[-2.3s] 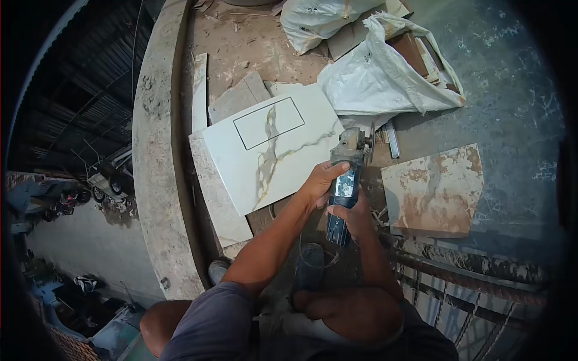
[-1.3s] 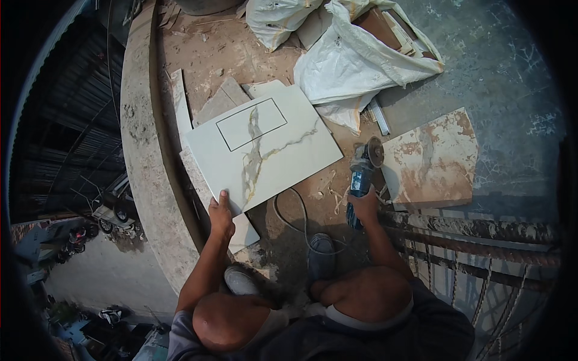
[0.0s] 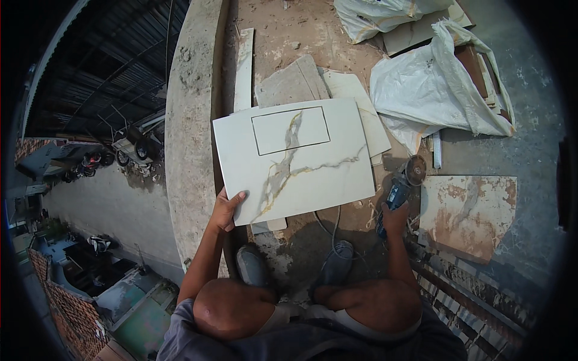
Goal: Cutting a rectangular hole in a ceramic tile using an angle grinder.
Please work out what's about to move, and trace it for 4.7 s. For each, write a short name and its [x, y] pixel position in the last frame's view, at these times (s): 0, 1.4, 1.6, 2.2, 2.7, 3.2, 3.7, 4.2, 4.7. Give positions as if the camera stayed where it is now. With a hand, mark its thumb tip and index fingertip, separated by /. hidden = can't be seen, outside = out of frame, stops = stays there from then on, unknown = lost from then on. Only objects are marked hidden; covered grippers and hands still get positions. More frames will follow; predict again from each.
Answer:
marble-patterned ceramic tile with brown back and rectangular cut: [294, 161] [295, 161] [295, 160] [299, 156] [315, 123] [308, 129] [307, 131] [309, 128] [312, 122]
left hand: [245, 192]/[242, 181] [248, 190]/[247, 181] [247, 193]/[246, 183] [225, 179]/[222, 152] [212, 106]/[219, 132] [237, 108]/[244, 123] [240, 108]/[247, 118] [241, 104]/[248, 116] [262, 133]/[249, 137]
right hand: [384, 205]/[408, 200] [278, 132]/[293, 139] [333, 106]/[344, 111] [365, 183]/[359, 169] [375, 74]/[389, 61] [331, 70]/[352, 72] [324, 76]/[343, 72] [388, 193]/[412, 194] [387, 204]/[398, 202]

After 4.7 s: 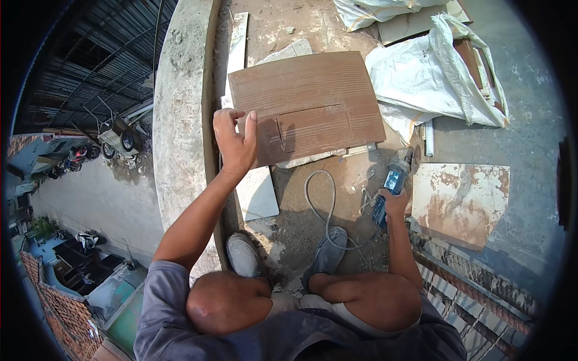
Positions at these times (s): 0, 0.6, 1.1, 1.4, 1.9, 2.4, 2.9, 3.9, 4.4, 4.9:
blue and grey angle grinder: [395, 181] [356, 154] [369, 153] [369, 155] [356, 152] [331, 144] [338, 148] [259, 168] [264, 171] [266, 173]
left hand: [255, 114]/[242, 118] [346, 226]/[335, 189] [366, 219]/[366, 184] [369, 214]/[361, 182] [358, 215]/[358, 183] [337, 208]/[334, 172] [340, 206]/[326, 174] [275, 222]/[281, 192] [278, 220]/[282, 194] [284, 222]/[285, 196]
right hand: [380, 190]/[390, 188] [341, 169]/[348, 145] [367, 152]/[367, 136] [375, 151]/[391, 134] [356, 151]/[354, 145] [326, 141]/[341, 140] [343, 134]/[344, 148] [252, 189]/[274, 172] [263, 189]/[278, 173] [260, 195]/[287, 172]

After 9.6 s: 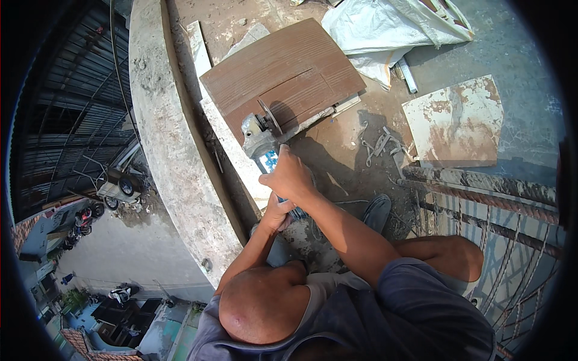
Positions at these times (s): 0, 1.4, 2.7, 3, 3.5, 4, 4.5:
blue and grey angle grinder: [266, 156] [254, 134] stops
left hand: [296, 200]/[294, 179] [282, 175]/[278, 155] stops
right hand: [267, 177]/[285, 154] [251, 153]/[269, 131] stops

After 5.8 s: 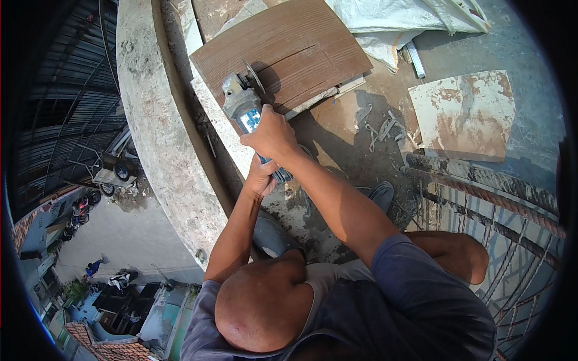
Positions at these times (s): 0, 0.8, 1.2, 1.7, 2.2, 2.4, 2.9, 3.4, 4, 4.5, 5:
marble-patterned ceramic tile with brown back and rectangular cut: [280, 60] [280, 60] [280, 60] [275, 63] [258, 66] [264, 70] stops
blue and grey angle grinder: [249, 119] [249, 116] [268, 110] [318, 103] [316, 99] [288, 93] stops
left hand: [280, 159]/[277, 139] [283, 161]/[277, 139] [294, 167]/[287, 146] [219, 99]/[222, 105] [217, 107]/[205, 114] [282, 94]/[264, 87] [303, 84]/[279, 71] stops
right hand: [247, 140]/[266, 115] [246, 139]/[267, 111] [266, 131]/[285, 106] [311, 121]/[329, 102] [310, 116]/[331, 98] [288, 111]/[304, 94] [295, 100]/[304, 92] [293, 100]/[303, 92] [293, 99]/[303, 92] [291, 103]/[304, 90] [290, 105]/[302, 93]

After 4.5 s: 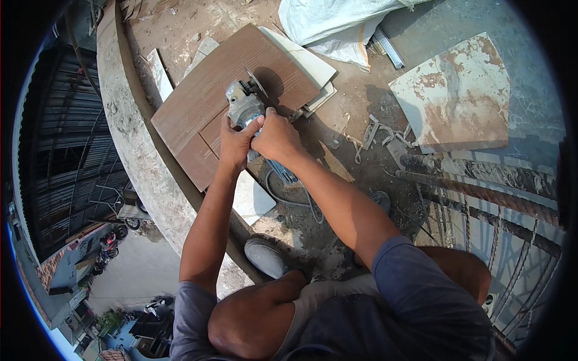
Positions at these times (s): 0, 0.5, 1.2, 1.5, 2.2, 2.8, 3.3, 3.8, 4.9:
blue and grey angle grinder: [253, 123] [252, 124] [251, 126] [251, 125] [253, 125] [254, 125] [266, 142] [269, 143] [258, 147]
left hand: [262, 118]/[244, 109] [262, 118]/[243, 108] [259, 117]/[242, 108] [259, 116]/[244, 106] [262, 119]/[244, 108] [263, 119]/[244, 110] [276, 136]/[256, 124] [279, 141]/[260, 128] [269, 148]/[249, 130]
right hand: [258, 138]/[270, 120] [258, 140]/[270, 123] [257, 140]/[270, 121] [258, 139]/[270, 121] [259, 140]/[271, 122] [259, 142]/[272, 122] [273, 157]/[284, 138] unknown

